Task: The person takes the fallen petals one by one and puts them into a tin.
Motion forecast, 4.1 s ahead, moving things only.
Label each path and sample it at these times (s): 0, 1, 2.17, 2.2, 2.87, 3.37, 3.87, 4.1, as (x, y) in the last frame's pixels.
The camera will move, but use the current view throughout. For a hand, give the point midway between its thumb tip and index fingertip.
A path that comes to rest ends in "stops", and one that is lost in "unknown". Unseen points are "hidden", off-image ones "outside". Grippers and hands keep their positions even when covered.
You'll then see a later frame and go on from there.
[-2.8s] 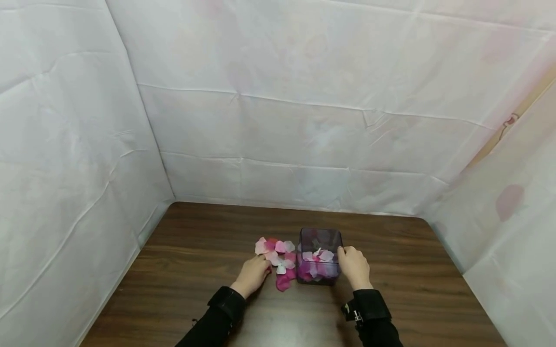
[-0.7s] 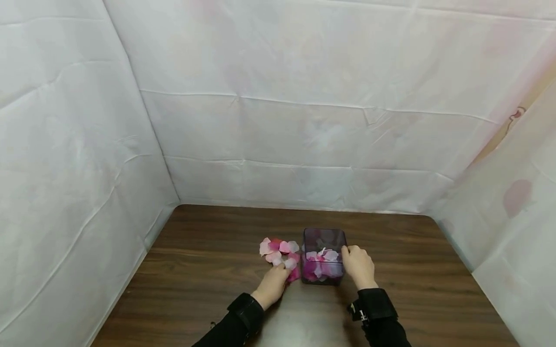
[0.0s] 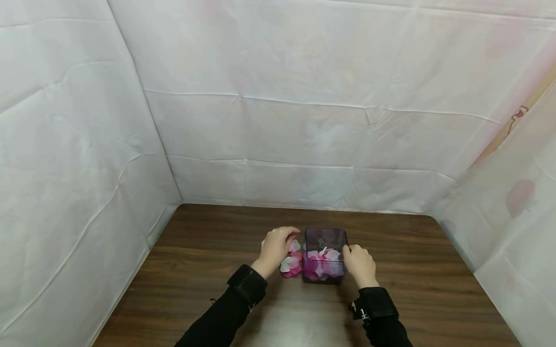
pale pink and white petal: hidden (277, 259) (308, 238) (310, 236) (319, 252) stops
bright pink petal: (295, 272) (295, 272) (295, 272) (295, 272) (295, 272) (295, 273) (292, 258) (289, 253)

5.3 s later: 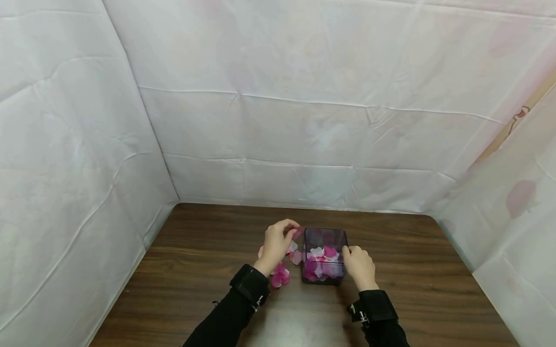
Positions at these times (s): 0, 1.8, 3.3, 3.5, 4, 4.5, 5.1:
bright pink petal: (297, 232) (327, 252) (327, 252) (327, 252) (327, 252) hidden hidden
deep pink petal: (282, 275) (282, 275) (287, 278) (288, 277) (287, 242) (329, 254) (327, 252)
left hand: (298, 230) (253, 288) (289, 283) (284, 283) (294, 242) (334, 253) (288, 258)

